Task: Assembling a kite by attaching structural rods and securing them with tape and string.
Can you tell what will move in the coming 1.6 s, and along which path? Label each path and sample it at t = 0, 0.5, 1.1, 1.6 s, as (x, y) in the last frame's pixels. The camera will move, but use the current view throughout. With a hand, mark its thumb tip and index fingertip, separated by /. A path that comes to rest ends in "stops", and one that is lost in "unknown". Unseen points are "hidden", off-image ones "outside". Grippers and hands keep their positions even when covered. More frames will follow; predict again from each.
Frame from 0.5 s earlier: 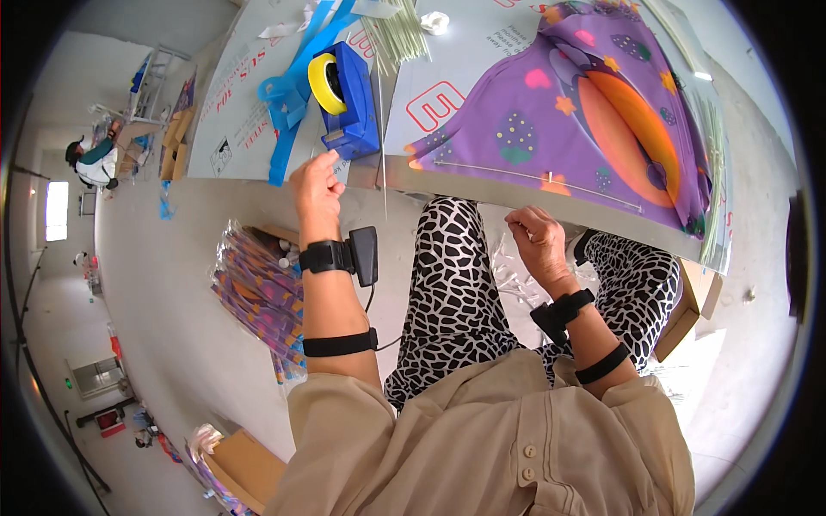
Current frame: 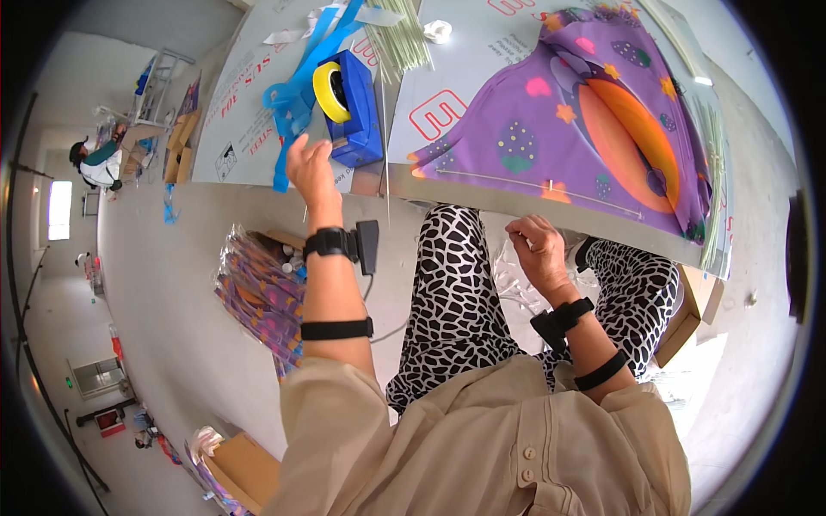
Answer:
strip of clear tape: (333, 139) (333, 147) (415, 174) (540, 181)
left hand: (323, 143)/(309, 138) (325, 147)/(309, 141) (425, 181)/(403, 166) (543, 193)/(534, 170)

